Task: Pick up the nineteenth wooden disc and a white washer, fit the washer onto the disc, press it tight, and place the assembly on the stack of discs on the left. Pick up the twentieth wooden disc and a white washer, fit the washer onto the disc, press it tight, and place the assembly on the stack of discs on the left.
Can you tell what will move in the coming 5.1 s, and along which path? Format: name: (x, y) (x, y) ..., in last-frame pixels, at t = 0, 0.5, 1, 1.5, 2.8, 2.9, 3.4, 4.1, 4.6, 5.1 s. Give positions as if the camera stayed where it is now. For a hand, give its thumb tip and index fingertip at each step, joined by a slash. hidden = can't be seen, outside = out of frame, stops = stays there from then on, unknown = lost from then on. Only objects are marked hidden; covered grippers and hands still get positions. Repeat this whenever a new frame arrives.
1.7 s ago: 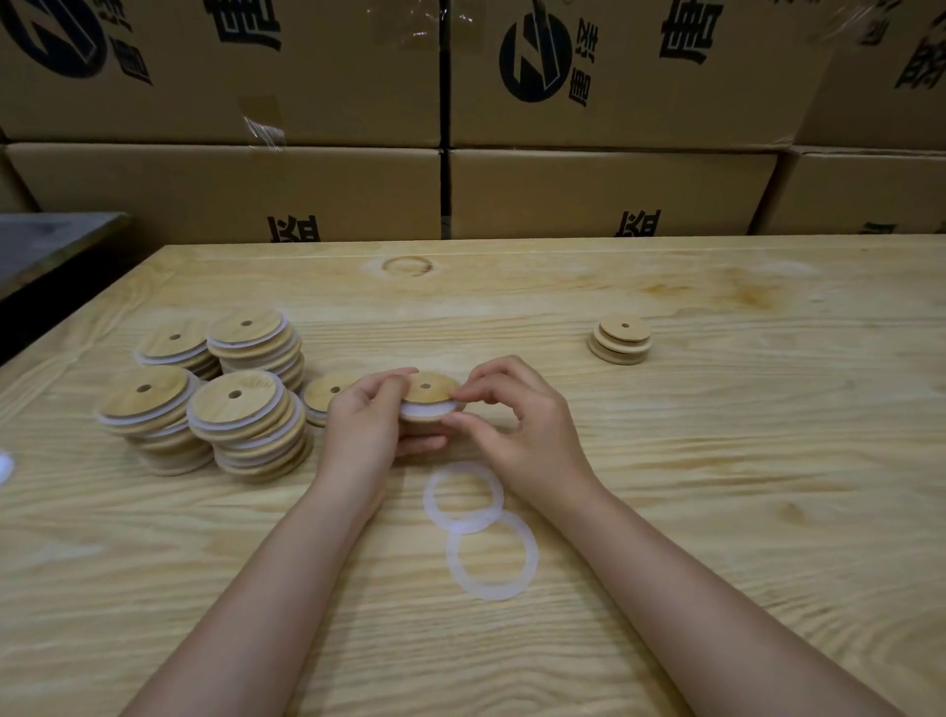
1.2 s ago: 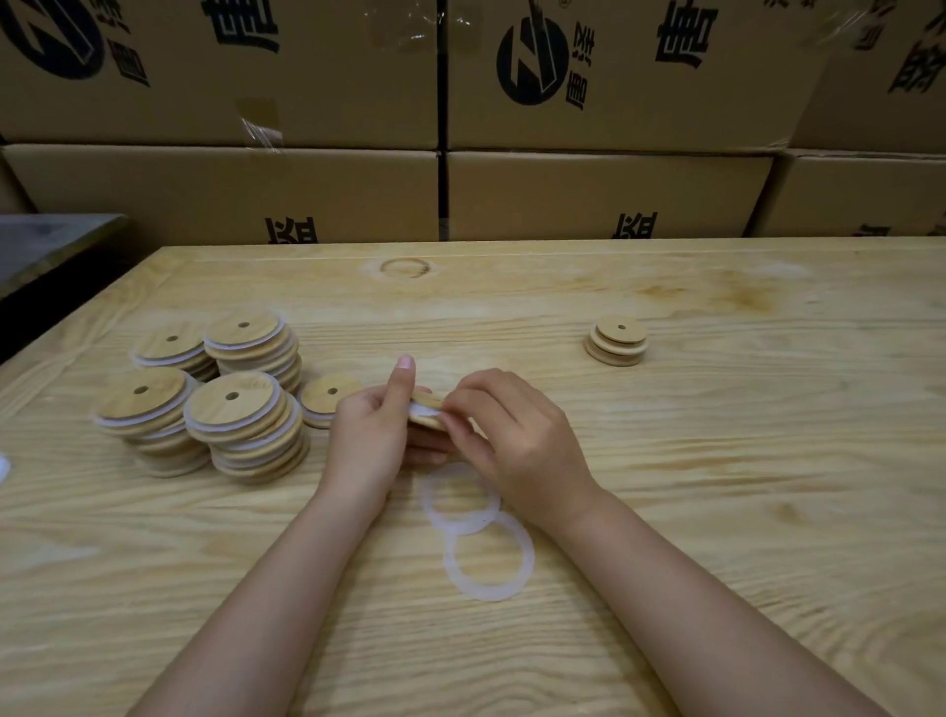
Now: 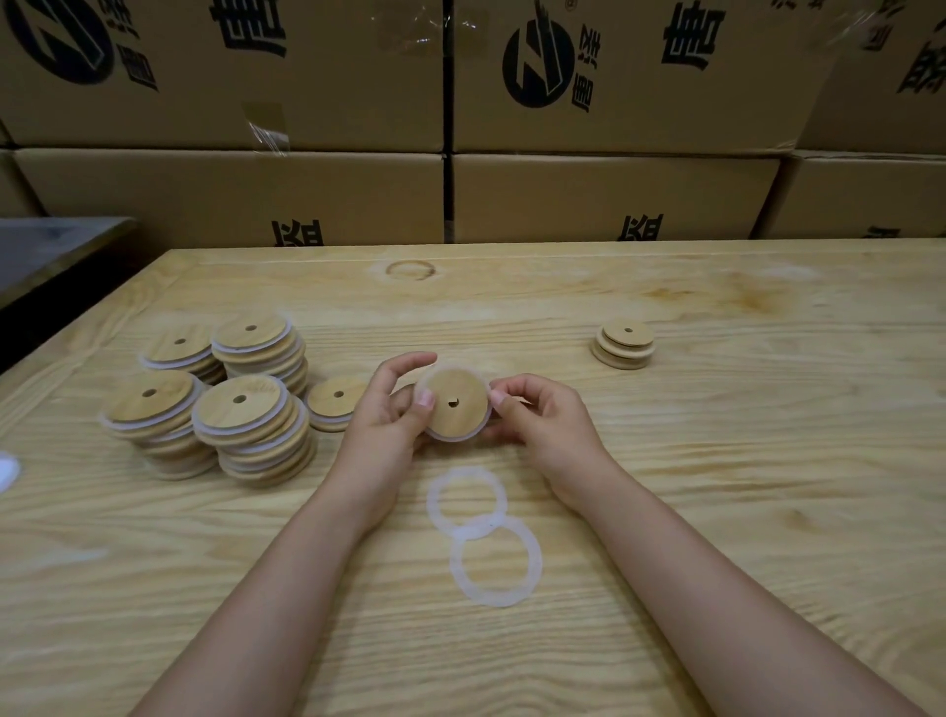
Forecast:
wooden disc with white washer: (452, 404) (445, 396) (384, 387) (370, 387) (334, 388) stops
wooden disc: (627, 336) (627, 336) (627, 336) (627, 336) (609, 338) (604, 341) (547, 348) (426, 391) (457, 405) (471, 410)
white ring washer: (467, 503) (467, 503) (467, 503) (467, 503) (467, 503) (467, 503) (467, 503) (473, 509) (461, 439) (478, 414)
left hand: (434, 390)/(442, 357) (426, 378)/(422, 362) (415, 404)/(373, 370) (377, 402)/(355, 381) (437, 426)/(452, 414) (438, 425)/(452, 416) (449, 390)/(459, 376) (424, 380)/(419, 353) (447, 391)/(453, 361) (471, 402)/(459, 374)
right hand: (486, 395)/(485, 403) (476, 400)/(483, 379) (485, 382)/(475, 389) (487, 389)/(469, 398) (602, 355)/(628, 335) (600, 353)/(614, 330) (525, 373)/(554, 327) (451, 482)/(450, 474) (473, 416)/(482, 412) (491, 386)/(498, 384)

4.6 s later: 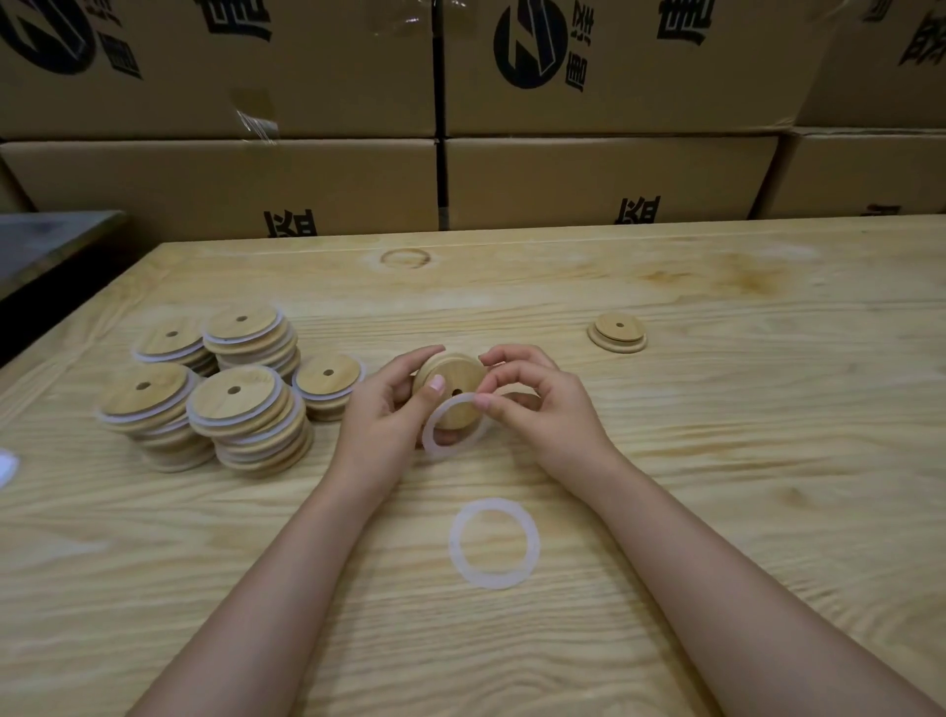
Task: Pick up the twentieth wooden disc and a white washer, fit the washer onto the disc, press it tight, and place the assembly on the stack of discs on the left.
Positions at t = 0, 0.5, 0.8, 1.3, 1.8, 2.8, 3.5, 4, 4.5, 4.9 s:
white ring washer: (457, 424) (474, 400) (471, 395) (470, 398) (468, 400) (467, 397) (463, 394) (464, 403) stops
left hand: (442, 378)/(448, 347) (466, 388)/(454, 360) (455, 379)/(453, 366) (454, 384)/(449, 389) (436, 384)/(444, 388) (461, 393)/(444, 377) (440, 379)/(441, 380) (433, 385)/(434, 387) (428, 380)/(434, 381) (427, 378)/(431, 383)
right hand: (469, 402)/(477, 397) (486, 371)/(493, 369) (487, 371)/(492, 369) (487, 372)/(489, 372) (488, 374)/(486, 374) (491, 371)/(489, 370) (486, 370)/(483, 370) stops

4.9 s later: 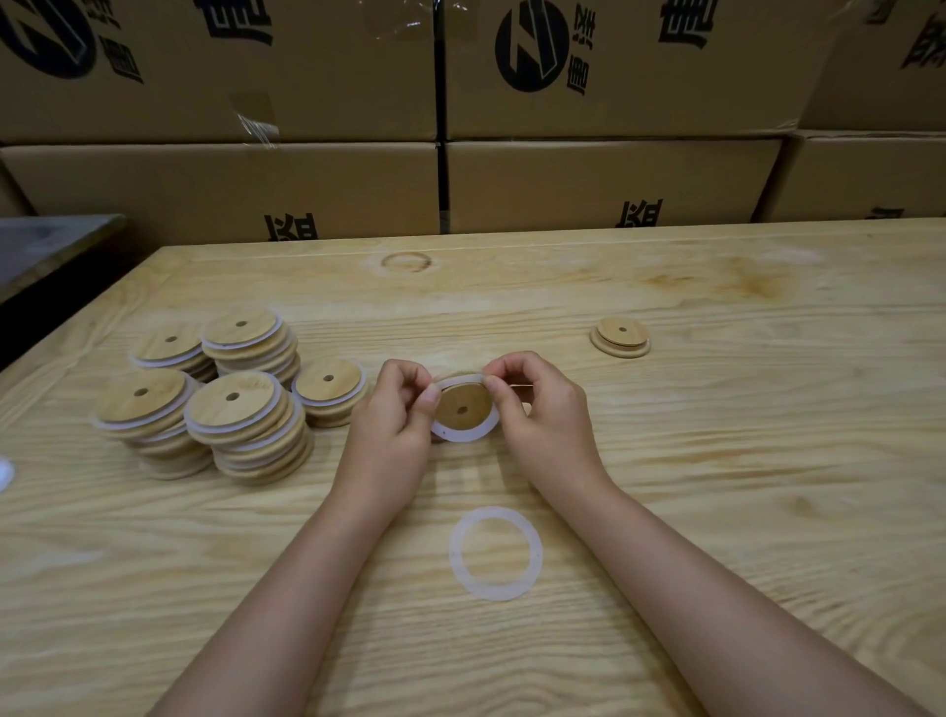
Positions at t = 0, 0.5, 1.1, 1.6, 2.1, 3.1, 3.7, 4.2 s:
wooden disc: (463, 405) (459, 402) (452, 397) (451, 391) (450, 389) (440, 378) (439, 376) (433, 377)
white ring washer: (464, 408) (462, 403) (453, 397) (452, 388) (451, 388) (440, 378) (439, 376) (433, 377)
left hand: (429, 384)/(433, 390) (426, 379)/(429, 380) (420, 382)/(434, 376) (419, 372)/(432, 365) (421, 378)/(435, 354) (416, 390)/(419, 354) (417, 388)/(418, 355) (415, 382)/(420, 362)
right hand: (489, 377)/(484, 379) (487, 377)/(485, 381) (483, 386)/(482, 392) (484, 387)/(486, 393) (483, 388)/(481, 398) (472, 396)/(474, 403) (469, 392)/(468, 400) (461, 393)/(466, 403)

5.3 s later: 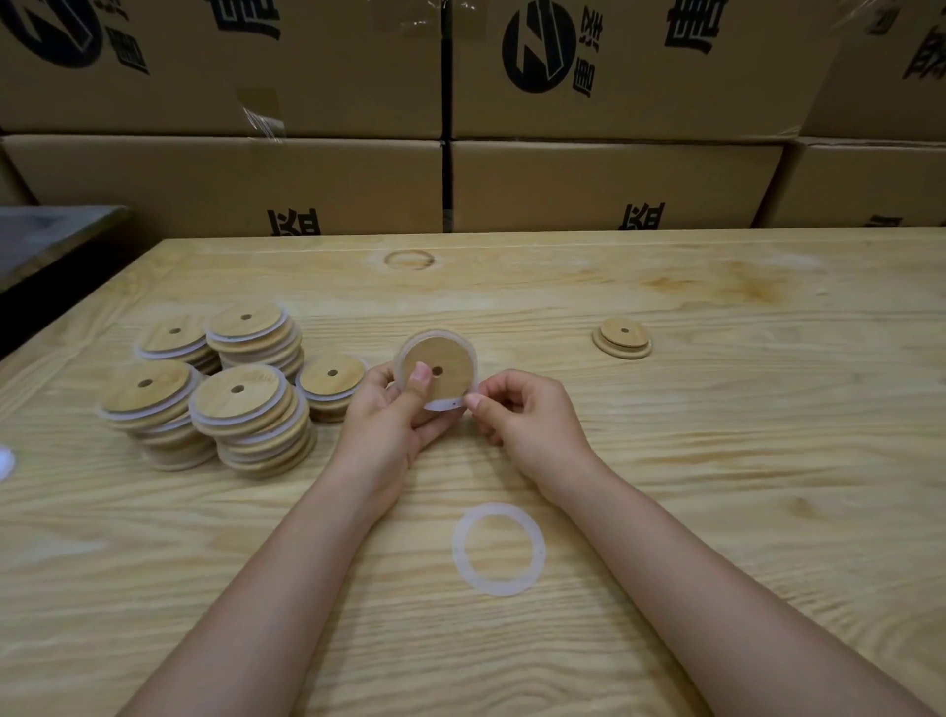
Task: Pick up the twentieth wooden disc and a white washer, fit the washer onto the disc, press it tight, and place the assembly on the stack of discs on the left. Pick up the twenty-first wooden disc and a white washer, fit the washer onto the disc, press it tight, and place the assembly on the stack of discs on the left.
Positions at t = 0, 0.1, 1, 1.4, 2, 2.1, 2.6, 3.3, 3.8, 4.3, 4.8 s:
wooden disc: (436, 371) (435, 370) (440, 378) (445, 380) (481, 351) (458, 335) (333, 365) stops
wooden disc: (622, 337) (622, 337) (622, 337) (622, 337) (622, 337) (622, 337) (622, 337) (561, 366) (516, 387) (467, 402) (448, 396)
white ring washer: (436, 371) (435, 370) (440, 377) (445, 380) (481, 351) (458, 336) (333, 368) stops
left hand: (424, 362)/(432, 357) (423, 360)/(437, 358) (419, 363)/(443, 356) (417, 361)/(442, 353) (420, 387)/(414, 343) (423, 379)/(418, 354) (434, 410)/(430, 417) (441, 412)/(447, 419) (451, 389)/(463, 393) (463, 386)/(457, 380) (438, 381)/(436, 378)
right hand: (463, 396)/(468, 403) (465, 395)/(468, 403) (464, 384)/(473, 368) (468, 392)/(471, 373) (494, 345)/(503, 334) (469, 332)/(480, 321) (337, 359)/(362, 349) (583, 332)/(603, 319) (490, 395)/(508, 353) (439, 428)/(464, 353) (470, 474)/(478, 443)

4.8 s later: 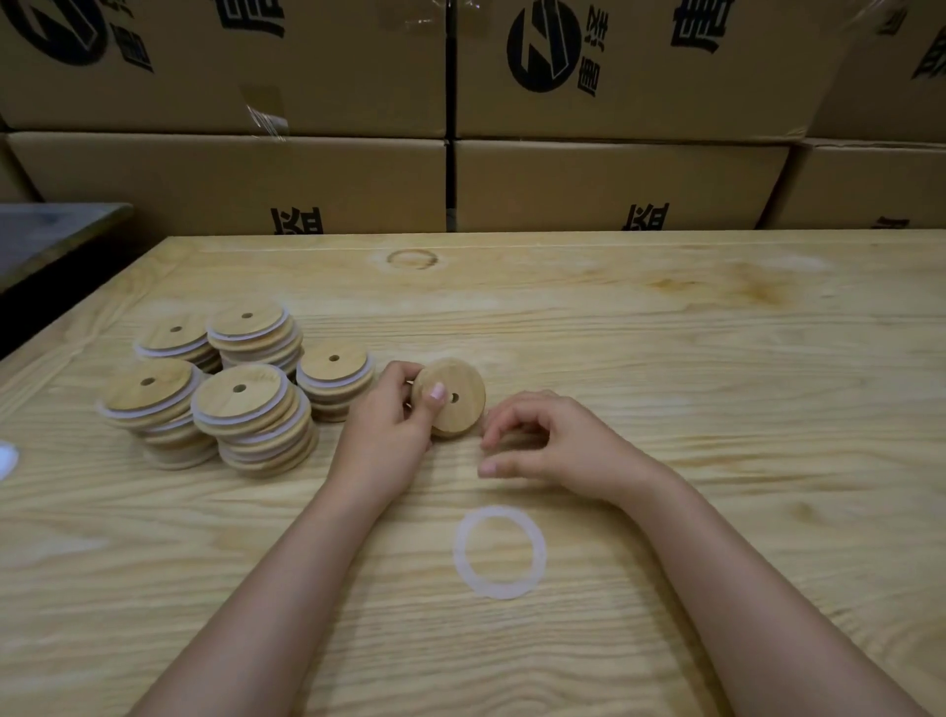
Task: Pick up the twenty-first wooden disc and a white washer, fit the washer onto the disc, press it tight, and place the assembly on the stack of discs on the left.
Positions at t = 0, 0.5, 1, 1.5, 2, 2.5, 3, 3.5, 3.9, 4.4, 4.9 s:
wooden disc: (449, 398) (450, 395) (470, 399) (470, 401) (474, 404) (472, 405) (473, 405) (472, 399) (466, 412) (447, 405) (443, 389)
white ring washer: (500, 551) (506, 538) (474, 426) (480, 408) (479, 409) (477, 406) (476, 404) (475, 402) (470, 406) (454, 401) (448, 384)
left hand: (440, 381)/(437, 378) (436, 380)/(429, 380) (453, 393)/(451, 372) (478, 394)/(457, 371) (459, 386)/(455, 381) (447, 381)/(444, 381) (444, 383)/(445, 388) (442, 384)/(444, 386) (446, 382)/(444, 390) (425, 376)/(439, 361) (419, 366)/(425, 351)
right hand: (471, 476)/(479, 444) (476, 517)/(482, 500) (477, 404)/(494, 399) (486, 381)/(501, 380) (486, 380)/(499, 377) (491, 375)/(492, 373) (495, 374)/(497, 380) (495, 374)/(500, 387) (490, 381)/(493, 391) (483, 396)/(483, 408) (482, 392)/(480, 406)

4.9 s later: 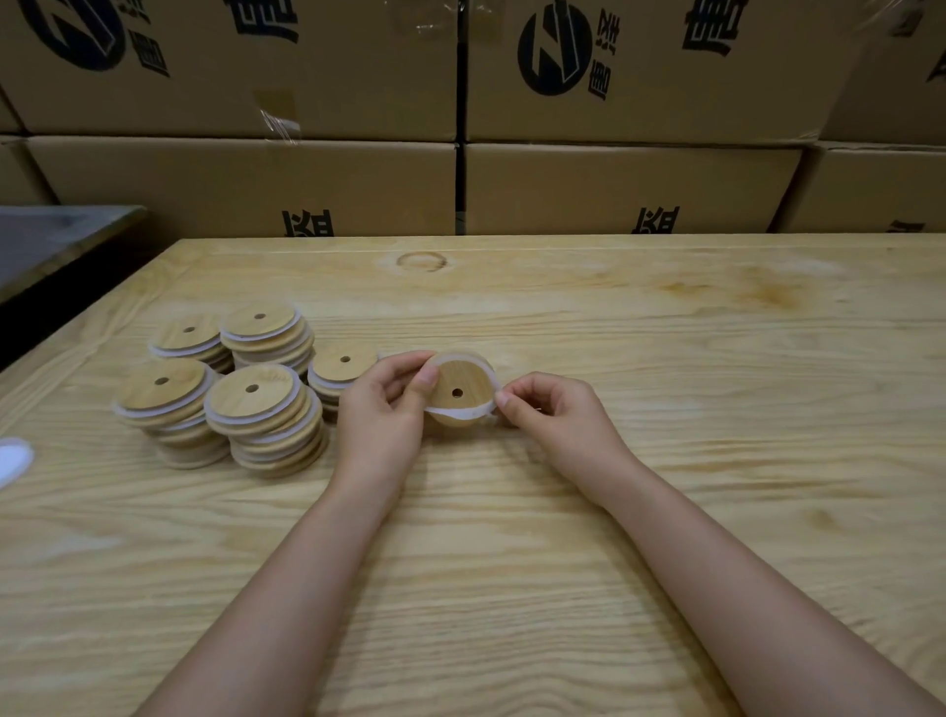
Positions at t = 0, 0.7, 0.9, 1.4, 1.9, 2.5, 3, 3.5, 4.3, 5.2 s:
wooden disc: (457, 390) (470, 390) (465, 389) (459, 387) (460, 380) (454, 375) (462, 370) (462, 381) (457, 385) (456, 388)
left hand: (430, 368)/(437, 353) (444, 385)/(446, 361) (439, 384)/(441, 360) (436, 384)/(437, 357) (437, 383)/(433, 359) (429, 378)/(429, 351) (446, 387)/(439, 363) (449, 371)/(455, 365) (443, 372)/(453, 368) (472, 380)/(457, 359)
right hand: (493, 395)/(492, 408) (511, 396)/(514, 402) (507, 395)/(510, 401) (498, 393)/(504, 399) (488, 392)/(491, 404) (486, 394)/(491, 406) (479, 389)/(484, 405) (491, 396)/(499, 417) (491, 388)/(498, 412) (490, 377)/(484, 370)

